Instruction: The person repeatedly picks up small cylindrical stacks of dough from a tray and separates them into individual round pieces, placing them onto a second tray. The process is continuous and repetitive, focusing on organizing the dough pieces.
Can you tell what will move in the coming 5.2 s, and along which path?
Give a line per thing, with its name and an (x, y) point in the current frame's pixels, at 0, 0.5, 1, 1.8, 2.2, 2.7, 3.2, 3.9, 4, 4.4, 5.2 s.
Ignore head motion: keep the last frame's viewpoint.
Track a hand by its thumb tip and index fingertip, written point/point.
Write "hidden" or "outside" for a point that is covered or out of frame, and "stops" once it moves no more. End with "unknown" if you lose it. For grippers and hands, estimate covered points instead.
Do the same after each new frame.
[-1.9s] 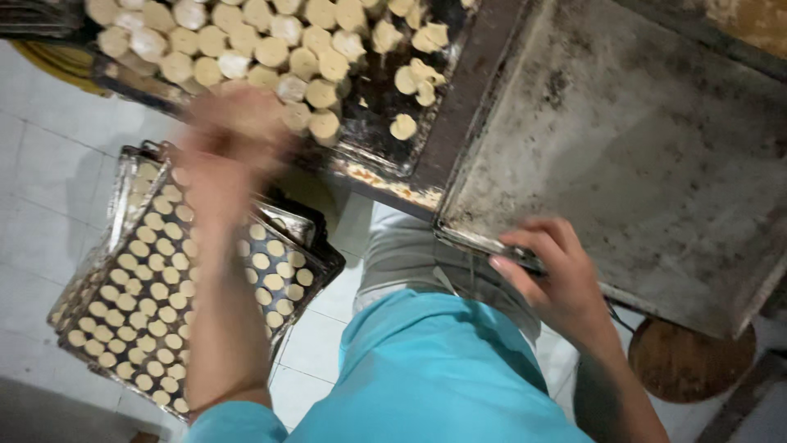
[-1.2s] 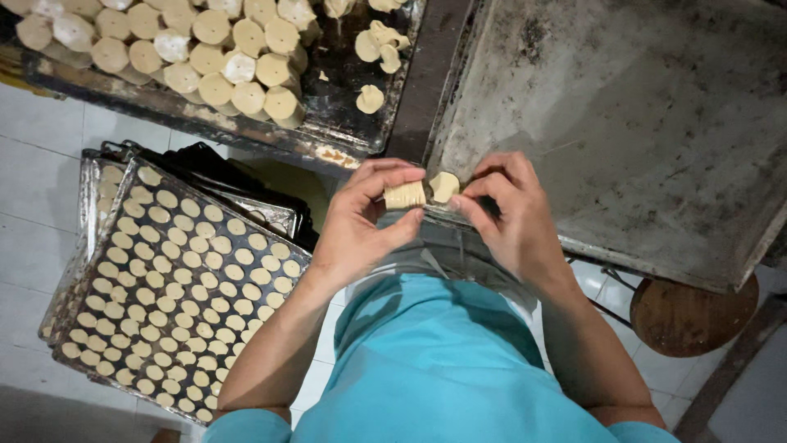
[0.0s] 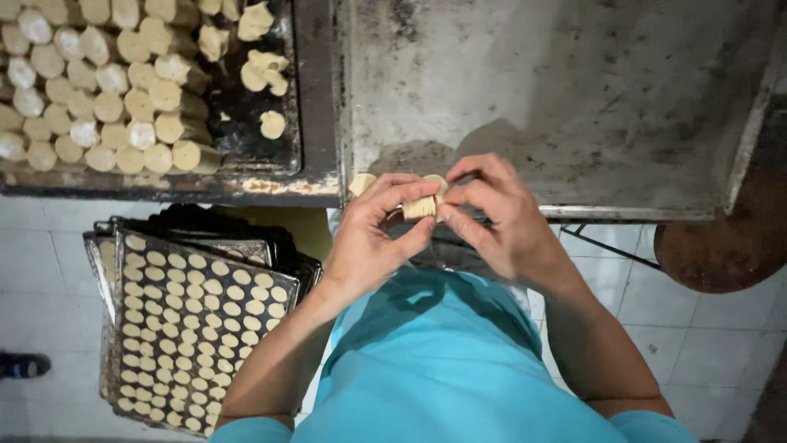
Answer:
stack of sliced dough: (419, 207) (469, 201) (494, 199) (578, 202) (606, 203) (648, 203) (689, 222) (724, 151) (730, 141) (696, 172) (682, 169)
left hand: (429, 226)/(435, 186) (477, 218)/(484, 186) (498, 219)/(506, 188) (577, 222)/(598, 192) (600, 218)/(620, 190) (644, 215)/(668, 192) (659, 245)/(680, 222) (700, 172)/(694, 167) (699, 150)/(719, 127) (691, 180)/(682, 176) (670, 184)/(670, 182)
right hand: (449, 214)/(454, 201) (495, 216)/(502, 205) (521, 210)/(531, 193) (607, 202)/(617, 200) (626, 221)/(634, 212) (675, 213)/(690, 209) (674, 242)/(681, 232) (713, 161)/(742, 138) (718, 162)/(728, 147) (732, 180)/(738, 176) (696, 184)/(712, 174)

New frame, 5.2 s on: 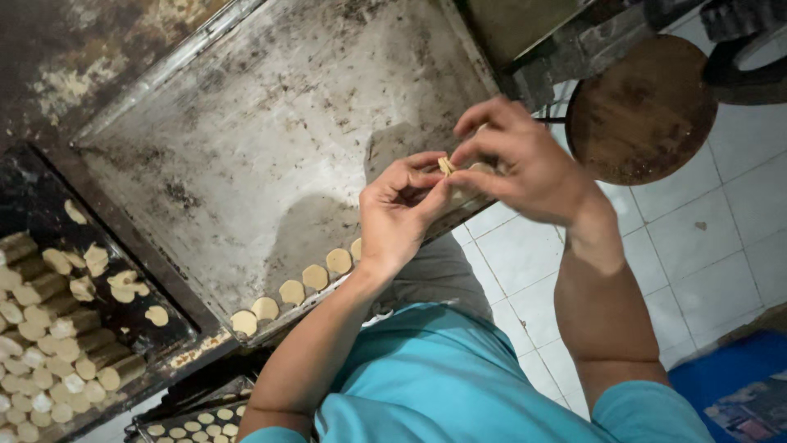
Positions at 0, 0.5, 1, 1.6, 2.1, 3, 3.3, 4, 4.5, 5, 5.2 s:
stack of sliced dough: (445, 166) (415, 174) hidden hidden hidden hidden hidden hidden hidden hidden hidden
stack of sliced dough: hidden hidden hidden hidden (331, 233) (314, 252) (307, 259) (263, 288) (240, 309) (202, 339) (195, 346)
left hand: (444, 183)/(444, 181) (409, 193)/(408, 190) (412, 221)/(404, 194) (17, 250)/outside (348, 247)/(336, 210) (328, 261)/(317, 232) (319, 269)/(309, 240) (276, 295)/(260, 271) (252, 314)/(235, 293) (216, 344)/(193, 325) (208, 349)/(185, 332)
right hand: (456, 176)/(465, 158) (431, 162)/(427, 142) (454, 170)/(449, 154) (427, 173)/(427, 150) (352, 238)/(352, 228) (341, 238)/(348, 228) (324, 251)/(323, 235) (285, 267)/(290, 250) (259, 288)/(260, 271) (225, 322)/(221, 306) (227, 317)/(222, 306)

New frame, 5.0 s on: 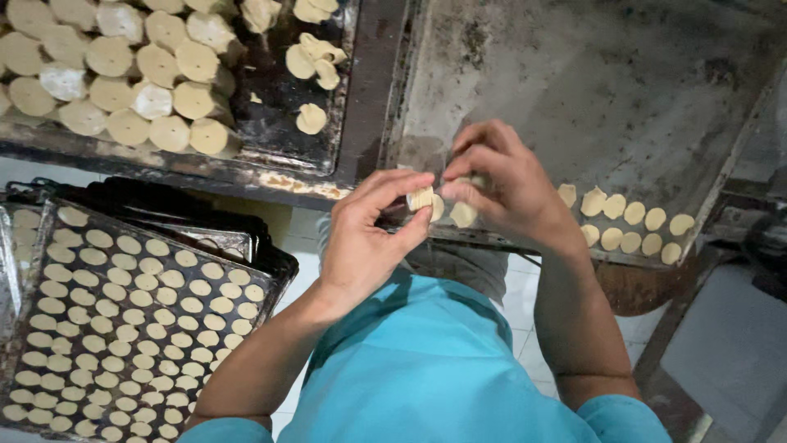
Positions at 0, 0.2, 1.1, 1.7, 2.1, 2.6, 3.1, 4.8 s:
stack of sliced dough: (421, 198) (406, 198) (391, 165) (437, 155) (489, 162) (530, 166) (574, 175) hidden
left hand: (428, 214)/(431, 179) (415, 212)/(417, 178) (396, 175)/(397, 145) (443, 170)/(449, 140) (486, 176)/(497, 144) (527, 184)/(521, 173) (566, 189)/(566, 186) unknown
right hand: (442, 199)/(449, 182) (435, 194)/(446, 183) (411, 177)/(415, 162) (459, 162)/(468, 149) (499, 168)/(514, 155) (540, 185)/(552, 174) (594, 184)/(601, 181) (660, 180)/(674, 170)

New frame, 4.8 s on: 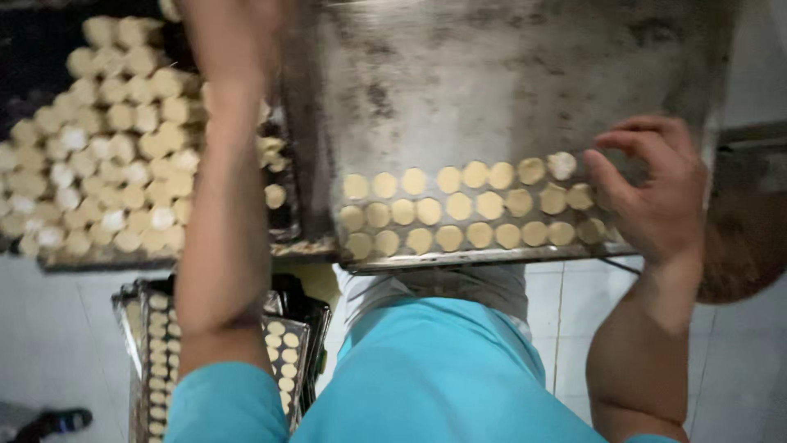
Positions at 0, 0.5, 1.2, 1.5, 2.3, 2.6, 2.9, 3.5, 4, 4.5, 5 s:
stack of sliced dough: hidden (563, 167) (591, 169) (585, 165) (660, 166) (670, 150) (655, 135) (621, 137) (580, 138) (546, 142) (516, 148)
right hand: (590, 160)/(602, 146) (587, 180)/(591, 172) (625, 183)/(628, 175) (638, 168)/(646, 171) (681, 180)/(690, 175) (689, 163)/(703, 157) (690, 138)/(703, 136) (640, 142)/(656, 134) (603, 149)/(621, 138) (564, 157)/(578, 147) (525, 157)/(536, 146)

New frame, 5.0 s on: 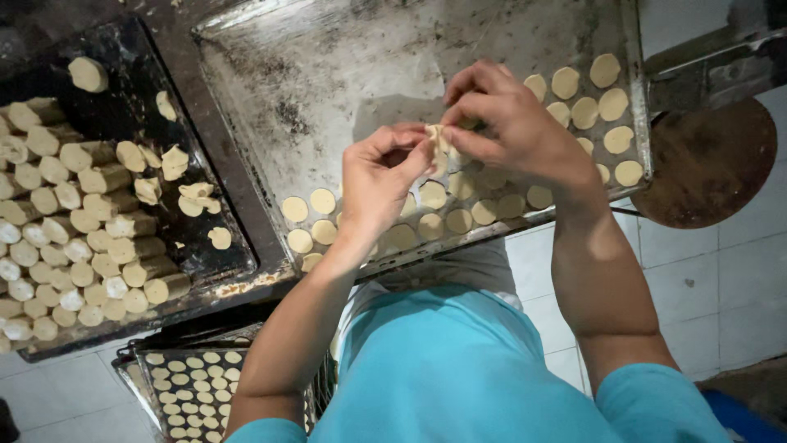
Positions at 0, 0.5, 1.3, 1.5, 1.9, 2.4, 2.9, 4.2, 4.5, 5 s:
short stack of sliced dough: (87, 74) (87, 74) (354, 165) (346, 169) (327, 176) (300, 191) (270, 201) hidden hidden hidden
stack of sliced dough: hidden hidden hidden hidden hidden hidden hidden hidden (222, 175) (243, 171)
left hand: (429, 146)/(429, 142) (220, 99)/(215, 70) (354, 183)/(341, 180) (347, 186)/(336, 185) (325, 194)/(318, 197) (294, 210)/(291, 209) (257, 221)/(259, 215) (105, 131)/(70, 108) (244, 182)/(224, 148) (265, 171)/(254, 154)
right hand: (447, 141)/(455, 127) (454, 122)/(466, 105) (357, 179)/(359, 168) (372, 167)/(379, 157) (336, 182)/(339, 166) (303, 197)/(303, 182) (270, 213)/(270, 196) (271, 163)/(274, 149) (252, 160)/(254, 153) (286, 152)/(290, 144)

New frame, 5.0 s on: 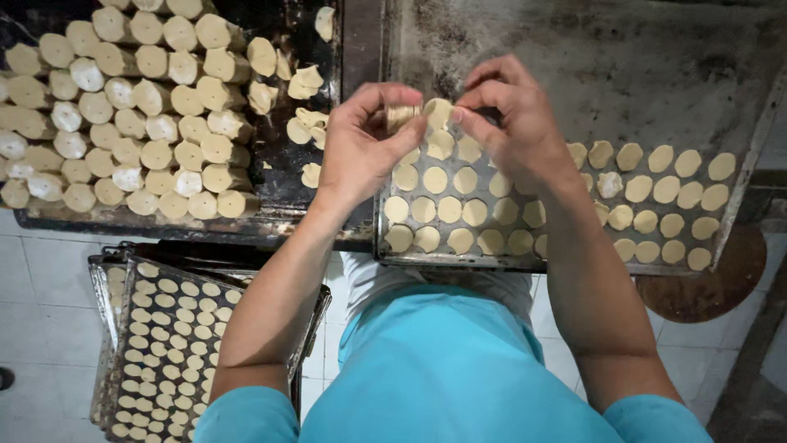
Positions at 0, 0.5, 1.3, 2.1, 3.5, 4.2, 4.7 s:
stack of sliced dough: (402, 117) (379, 123) (390, 104) (410, 103) (536, 124) (593, 123) (624, 122)
round dough slice: (438, 113) (448, 125) (441, 108) stops
left hand: (424, 126)/(421, 105) (415, 119)/(416, 118) (409, 118)/(406, 89) (425, 123)/(426, 86) (540, 139)/(550, 106) (591, 144)/(603, 108) (623, 137)/(632, 111)
right hand: (453, 117)/(458, 111) (458, 118)/(470, 111) (443, 95)/(458, 88) (476, 116)/(488, 107) (588, 122)/(598, 121) (613, 133)/(633, 120) (649, 135)/(664, 126)

